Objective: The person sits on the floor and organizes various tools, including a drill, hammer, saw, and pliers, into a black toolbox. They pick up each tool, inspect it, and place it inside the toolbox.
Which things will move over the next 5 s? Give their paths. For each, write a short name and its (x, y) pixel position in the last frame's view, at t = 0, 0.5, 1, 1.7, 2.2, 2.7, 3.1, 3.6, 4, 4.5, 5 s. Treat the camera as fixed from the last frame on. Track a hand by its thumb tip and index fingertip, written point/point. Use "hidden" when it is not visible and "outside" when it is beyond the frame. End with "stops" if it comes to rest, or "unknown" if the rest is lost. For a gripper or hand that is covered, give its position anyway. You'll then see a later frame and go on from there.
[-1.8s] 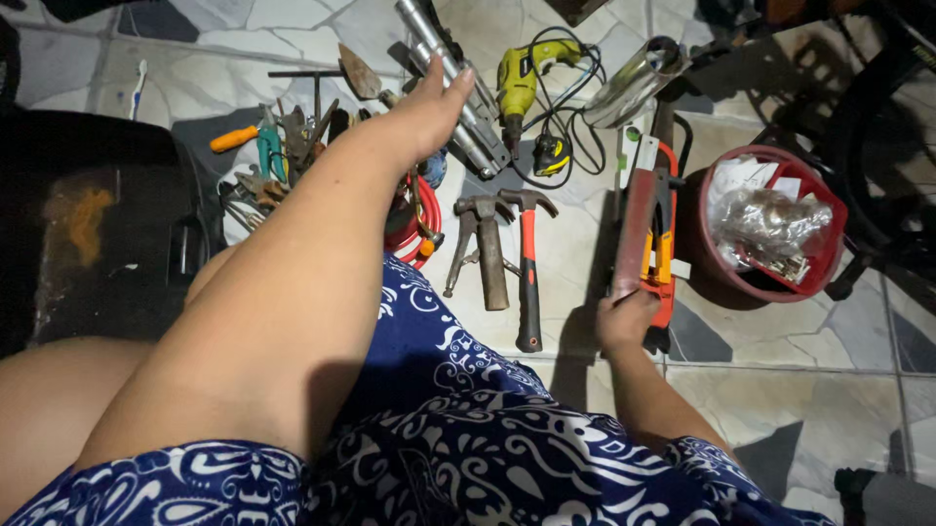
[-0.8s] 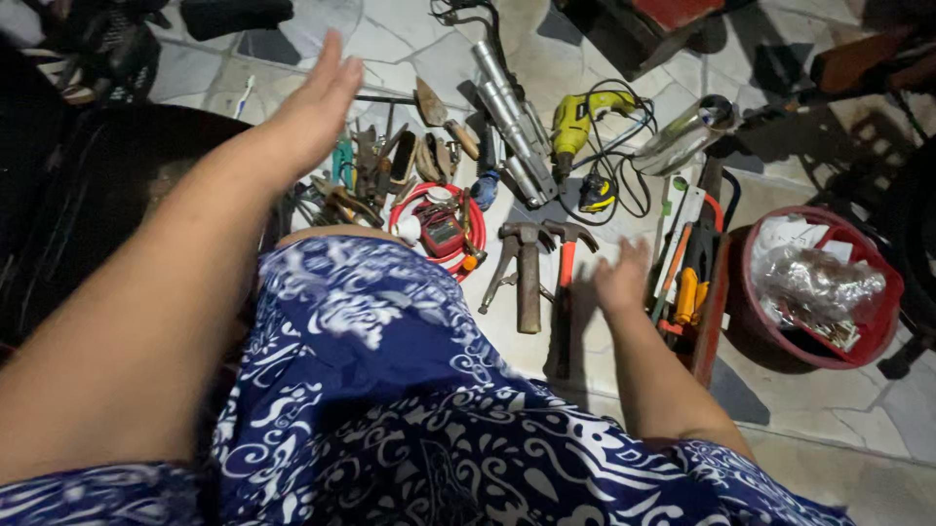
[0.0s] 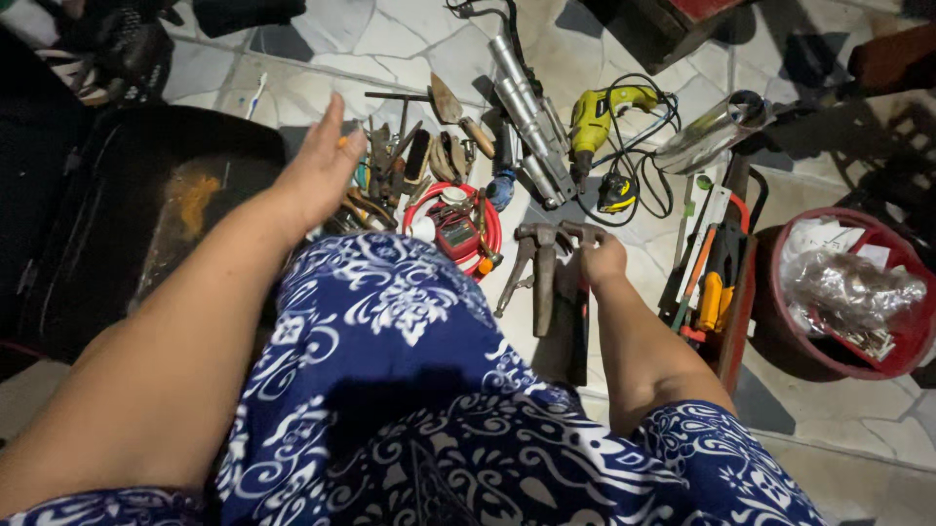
yellow and black tape measure: (616, 193) (617, 195) (617, 191) (591, 208) (433, 168) (403, 170) (406, 171) stops
left hand: (363, 138)/(332, 96) (374, 144)/(348, 109) (355, 159)/(331, 133) (295, 124)/(268, 96) (257, 132)/(223, 94) (102, 125)/(71, 102) outside outside outside (1, 259)/(64, 247) outside/(60, 240)
right hand: (584, 245)/(595, 235) (599, 216)/(617, 212) (600, 208)/(638, 190) (590, 214)/(610, 206) (429, 184)/(448, 159) (400, 194)/(418, 162) (338, 165)/(346, 160) (136, 75)/(168, 102) (186, 114)/(203, 144) (212, 120)/(235, 140) (207, 125)/(227, 144)

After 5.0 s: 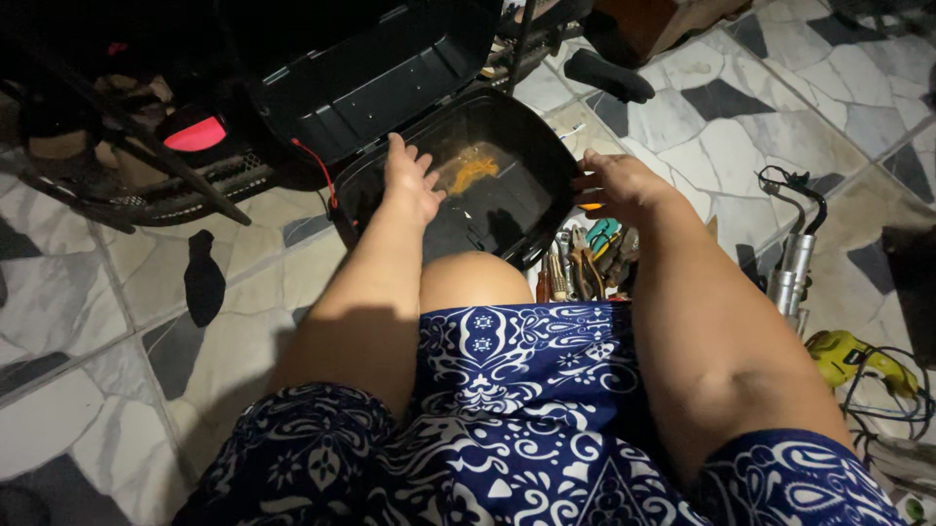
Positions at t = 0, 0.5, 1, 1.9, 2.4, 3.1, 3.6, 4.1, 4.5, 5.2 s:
left hand: (391, 134)/(413, 148) (402, 129)/(413, 143) (505, 166)/(490, 122) (583, 127)/(595, 124) (568, 130)/(572, 132) (564, 129)/(561, 128) (578, 129)/(579, 130) (580, 131)/(586, 129) (592, 135)/(595, 143) (584, 104)/(580, 113)
right hand: (589, 153)/(575, 171) (575, 155)/(570, 169) (573, 151)/(584, 146) (569, 132)/(612, 107) (551, 141)/(576, 111) (541, 131)/(584, 97) (555, 127)/(592, 96) (552, 128)/(595, 93) (581, 121)/(645, 52) (566, 112)/(619, 48)

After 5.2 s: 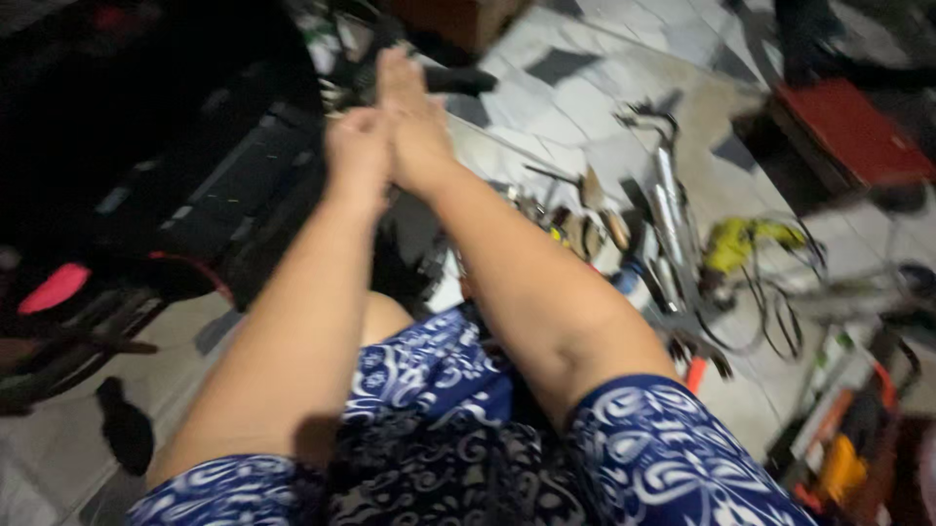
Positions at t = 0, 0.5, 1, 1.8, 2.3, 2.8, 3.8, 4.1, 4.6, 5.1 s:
silver metal tube with bracket: (673, 256) (673, 256) (663, 226) (659, 242) (660, 252) (654, 253) (495, 194) (421, 213) (367, 210) (342, 224)
left hand: (391, 114)/(393, 123) (393, 146)/(362, 117) (451, 159)/(422, 122) (436, 168)/(413, 136) (420, 174)/(395, 140) (413, 174)/(388, 136) (384, 201)/(382, 130) (373, 243)/(383, 206) (350, 271)/(337, 253) (333, 275)/(324, 265)
right hand: (377, 127)/(393, 54) (441, 156)/(447, 97) (642, 261)/(648, 249) (659, 275)/(671, 272) (649, 282)/(668, 279) (651, 280)/(664, 276) (514, 227)/(516, 201) (438, 229)/(424, 204) (419, 214)/(406, 198) (481, 246)/(469, 236)

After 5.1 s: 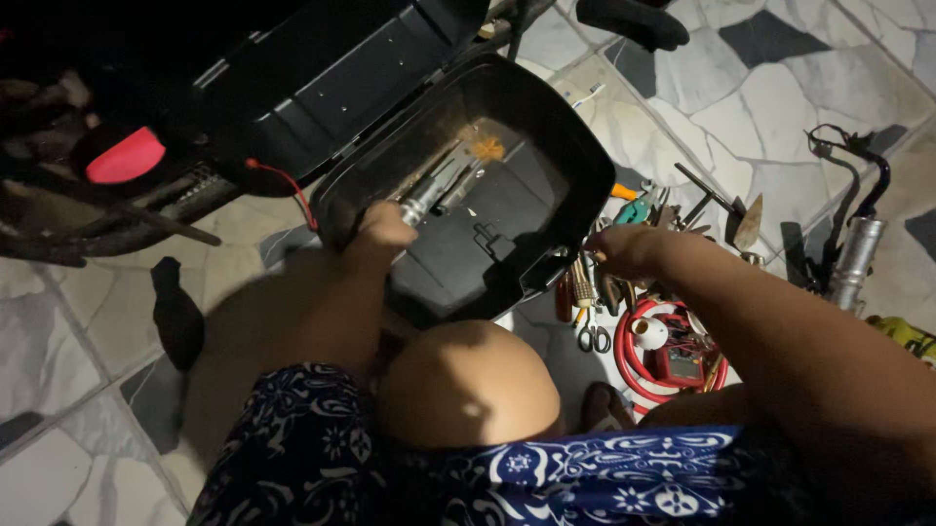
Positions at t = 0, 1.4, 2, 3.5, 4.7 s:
silver metal tube with bracket: (439, 178) hidden (414, 169) stops
silver metal tube with bracket: (853, 275) (853, 275) (853, 275) (860, 284) (720, 239)
left hand: (409, 233)/(402, 217) (500, 172)/(471, 95) (608, 239)/(612, 151) (551, 236)/(560, 167) (620, 257)/(628, 201)
right hand: (599, 271)/(585, 249) (615, 223)/(611, 197) (724, 287)/(735, 273) (821, 281)/(872, 281) (676, 244)/(664, 216)

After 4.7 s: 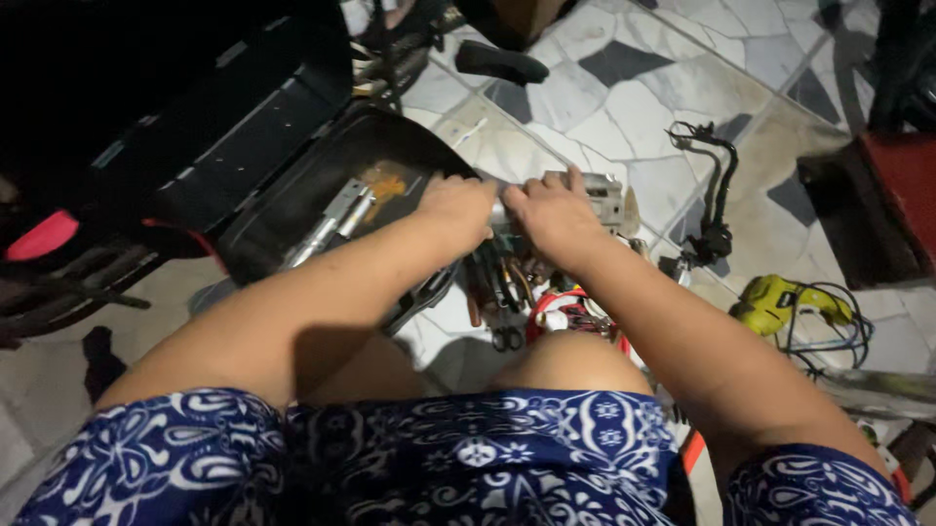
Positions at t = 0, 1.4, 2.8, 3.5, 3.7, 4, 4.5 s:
silver metal tube with bracket: (553, 205) (340, 210) hidden (331, 230) stops
left hand: (488, 236)/(485, 190) (322, 254)/(300, 241) (430, 209)/(408, 136) (490, 245)/(493, 171) (504, 250)/(514, 177) (505, 258)/(517, 189) (472, 259)/(477, 190)
right hand: (529, 217)/(516, 197) (505, 248)/(493, 227) (519, 227)/(517, 201) (661, 304)/(673, 301) (668, 318)/(690, 313) (660, 307)/(689, 314) (660, 301)/(693, 303)

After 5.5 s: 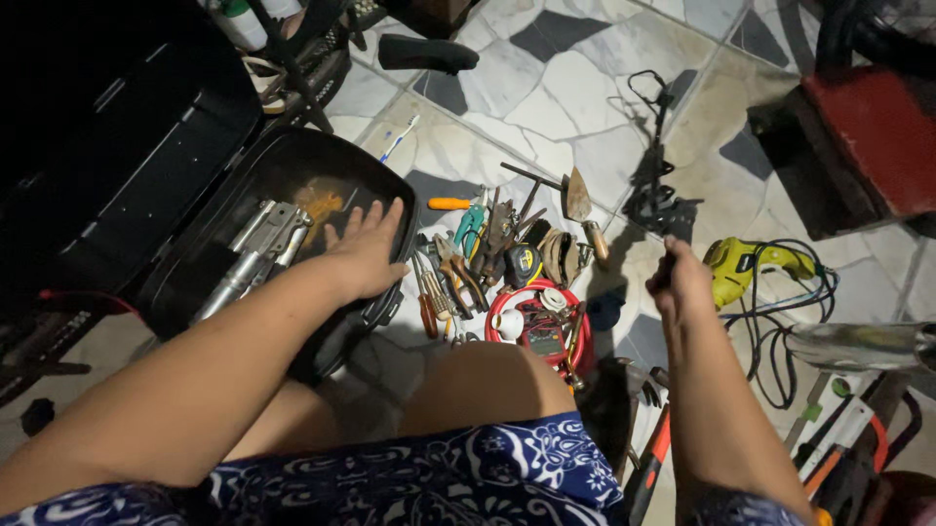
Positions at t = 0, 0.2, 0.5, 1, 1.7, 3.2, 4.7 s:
bent black metal bar with rubber foot peg: (657, 172) (627, 155) (532, 128) (405, 114) (298, 164) (311, 168) (310, 151)
left hand: (405, 272)/(396, 199) (425, 263)/(404, 202) (479, 202)/(459, 184) (386, 97)/(388, 94) (267, 206)/(256, 187) (302, 242)/(252, 199) (255, 234)/(226, 185)
right hand: (669, 238)/(676, 258) (653, 258)/(647, 275) (608, 280)/(578, 287) (464, 301)/(451, 279) (485, 310)/(478, 297) (515, 291)/(508, 289) (516, 285)/(509, 282)

